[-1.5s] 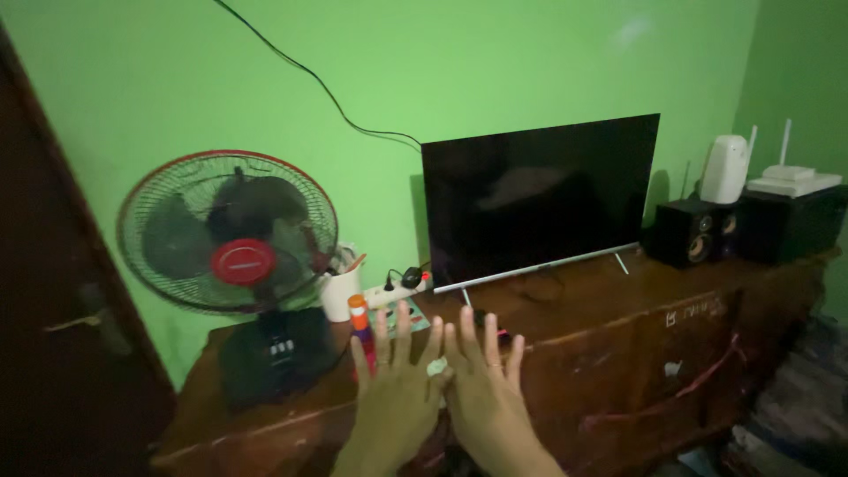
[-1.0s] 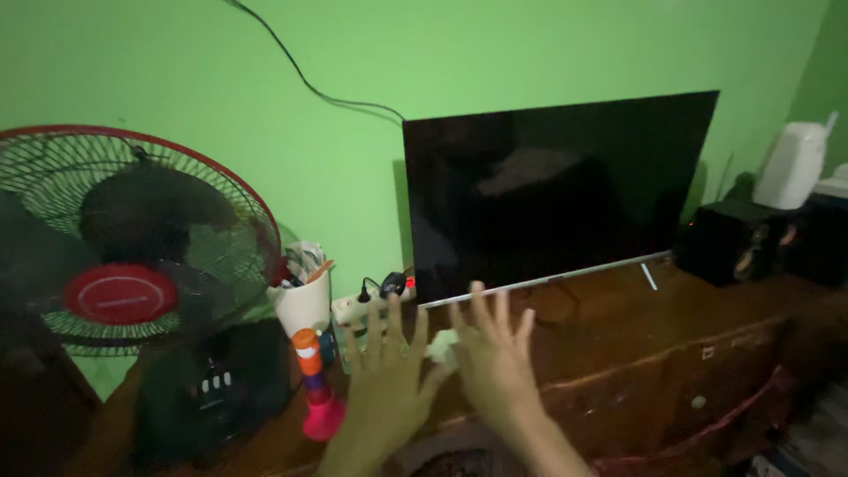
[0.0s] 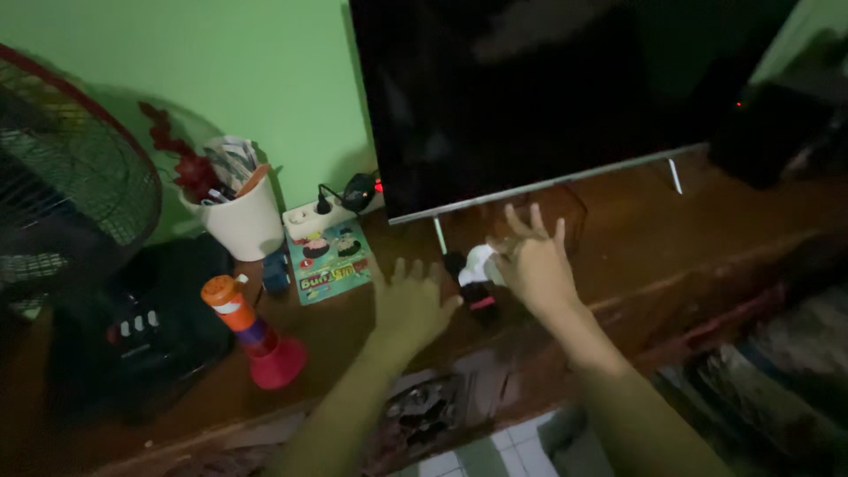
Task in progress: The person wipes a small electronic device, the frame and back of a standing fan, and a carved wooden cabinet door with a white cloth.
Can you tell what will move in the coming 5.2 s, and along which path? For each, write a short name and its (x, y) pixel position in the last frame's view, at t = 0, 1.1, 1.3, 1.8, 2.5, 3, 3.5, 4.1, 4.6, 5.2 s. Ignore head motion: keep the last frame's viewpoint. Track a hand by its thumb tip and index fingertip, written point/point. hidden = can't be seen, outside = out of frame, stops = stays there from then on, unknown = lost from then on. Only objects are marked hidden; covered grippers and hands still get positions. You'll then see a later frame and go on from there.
white cloth: (478, 265) (488, 276) (491, 289) (490, 265) (465, 273) (464, 278) (479, 264) (469, 262) stops
left hand: (459, 301)/(434, 263) (499, 283)/(486, 277) (495, 288)/(483, 267) (480, 287)/(460, 273) (493, 304)/(444, 282) (494, 302)/(445, 280) (481, 310)/(448, 276) (474, 312)/(444, 275) (483, 311)/(443, 277) (481, 308)/(444, 273)
right hand: (495, 261)/(488, 237) (486, 267)/(487, 257) (482, 275)/(477, 276) (492, 260)/(487, 240) (480, 284)/(464, 280) (478, 286)/(460, 278) (456, 301)/(450, 264) (459, 297)/(443, 277) (459, 291)/(446, 273) (451, 295)/(439, 277)

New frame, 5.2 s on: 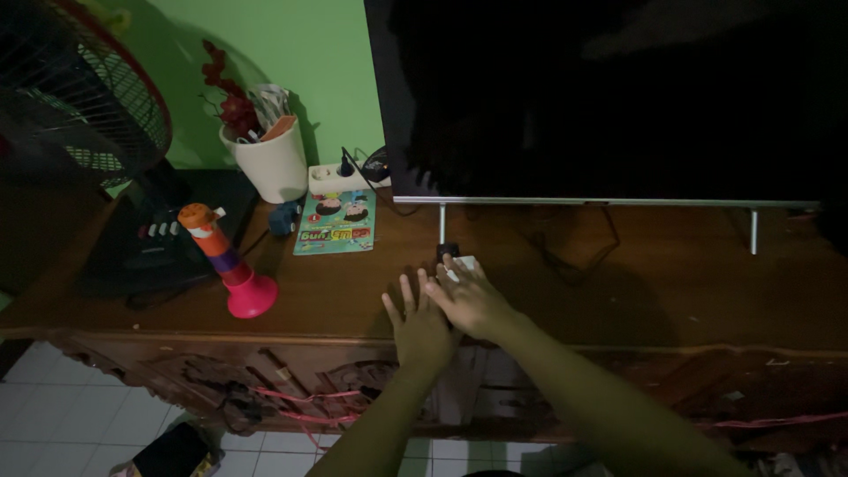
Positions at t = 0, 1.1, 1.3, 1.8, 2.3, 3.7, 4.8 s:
white cloth: (462, 268) (455, 274) (460, 280) (451, 279) (459, 245) (449, 266) (438, 254)
left hand: (461, 321)/(433, 274) (455, 325)/(426, 283) (446, 322)/(430, 279) (443, 321)/(428, 280) (463, 321)/(422, 286) (461, 327)/(423, 285) (462, 320)/(422, 285)
right hand: (434, 298)/(433, 276) (435, 299)/(435, 268) (433, 322)/(429, 289) (420, 306)/(430, 287) (422, 259)/(441, 235) (424, 292)/(437, 256) (444, 274)/(433, 244)

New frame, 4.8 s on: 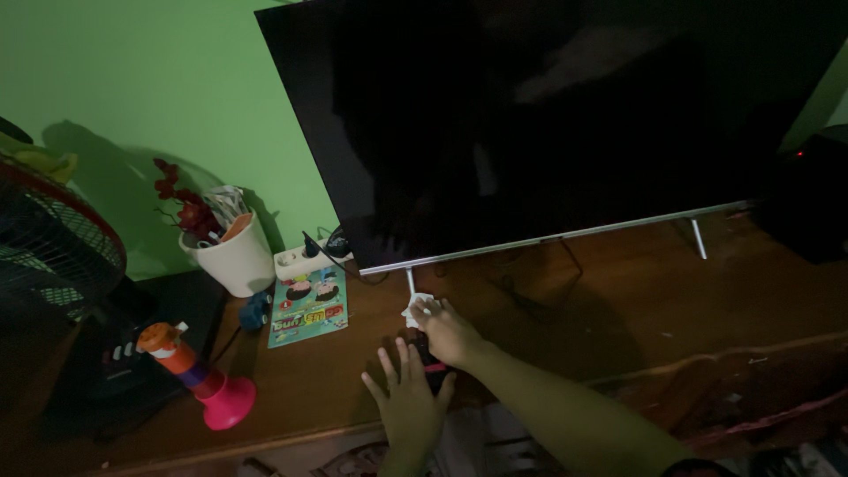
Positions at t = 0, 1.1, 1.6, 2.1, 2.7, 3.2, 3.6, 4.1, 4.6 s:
white cloth: (419, 311) (415, 317) (410, 321) (413, 309) (416, 308) (420, 321) (422, 336) (430, 358) (427, 291)
right hand: (428, 331)/(412, 303) (410, 341)/(419, 300) (415, 336)/(411, 316) (425, 315)/(432, 324) (421, 324)/(412, 304) (427, 339)/(414, 322) (431, 355)/(417, 338) (447, 374)/(445, 379) (437, 296)/(439, 300)

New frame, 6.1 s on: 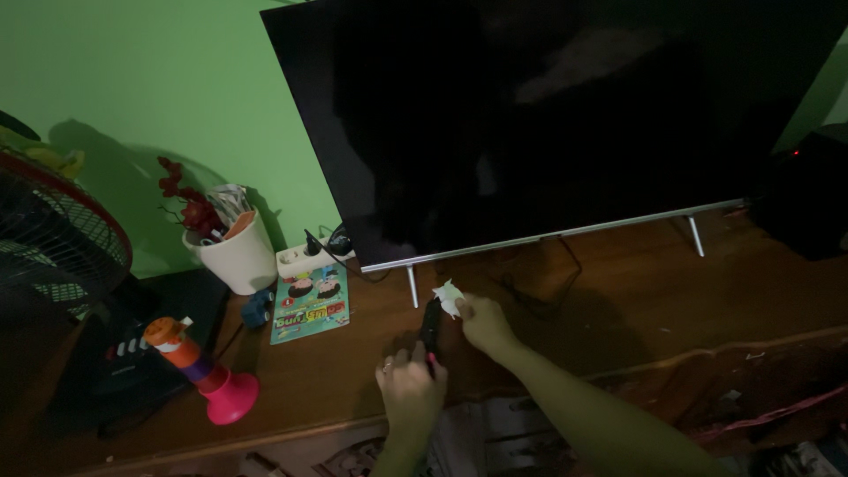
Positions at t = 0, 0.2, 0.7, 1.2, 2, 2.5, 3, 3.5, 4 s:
white cloth: (448, 298) (448, 296) (413, 327) (416, 312) (410, 320) (406, 333) (403, 319) (410, 290) (393, 294)
black remote with pink band: (429, 334) (429, 328) (425, 312) (423, 319) (414, 317) (411, 314) (416, 336) (409, 329) (404, 328)
left hand: (435, 364)/(417, 344) (422, 352)/(408, 339) (411, 346)/(411, 331) (407, 344)/(408, 335) (403, 353)/(408, 338) (403, 356)/(409, 341) (401, 361)/(405, 346) (400, 347)/(403, 336) (395, 343)/(397, 332)
right hand: (458, 300)/(459, 305) (458, 300)/(459, 302) (431, 348)/(410, 328) (435, 331)/(412, 312) (427, 345)/(408, 318) (429, 348)/(405, 323) (429, 338)/(403, 316) (421, 312)/(405, 286) (412, 315)/(390, 291)

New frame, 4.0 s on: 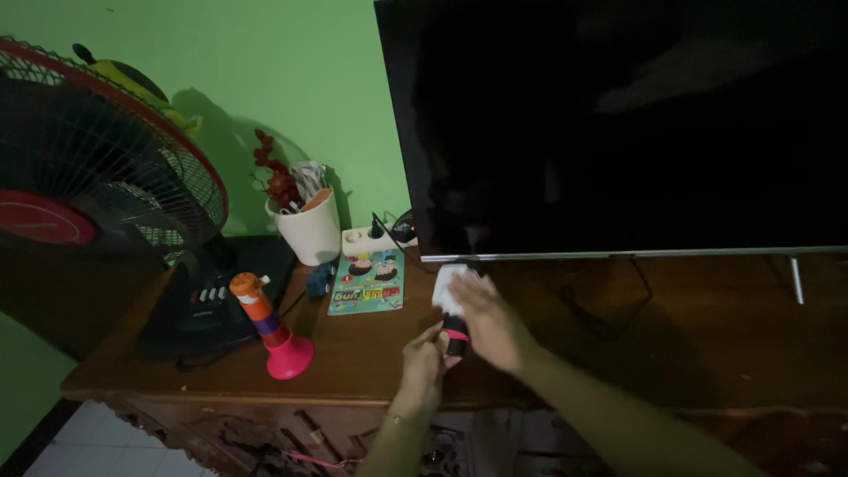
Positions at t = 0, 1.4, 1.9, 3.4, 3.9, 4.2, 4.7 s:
white cloth: (452, 288) (457, 310) (440, 254) outside outside outside (155, 223)
black remote with pink band: (456, 322) (467, 303) (443, 327) stops
black and red electric fan: (99, 179) (99, 179) (99, 179) (45, 174) outside outside (129, 161)
left hand: (443, 334)/(446, 324) (440, 353)/(440, 329) (419, 311)/(391, 272) outside outside outside (136, 278)/(102, 222)
right hand: (467, 311)/(450, 284) (455, 332)/(453, 307) (447, 247)/(437, 251) outside outside (10, 171)/outside (172, 254)/(143, 221)

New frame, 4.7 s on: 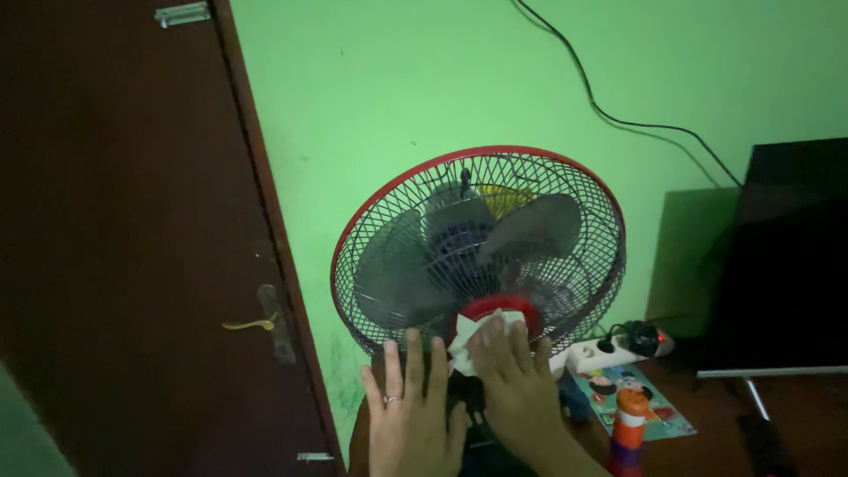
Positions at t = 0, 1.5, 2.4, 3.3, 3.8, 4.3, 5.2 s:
white cloth: (480, 339) (467, 423) (494, 348) (498, 325) (519, 324) (515, 312) (494, 337)
left hand: (462, 411)/(437, 338) (446, 432)/(450, 384) (469, 414)/(443, 342) (460, 398)/(438, 331) (455, 399)/(432, 329) (463, 403)/(438, 330) (463, 402)/(435, 330)
right hand: (489, 377)/(479, 336) (497, 438)/(462, 405) (529, 366)/(509, 338) (481, 368)/(489, 319) (484, 373)/(515, 322) (481, 366)/(514, 315) (471, 389)/(496, 337)

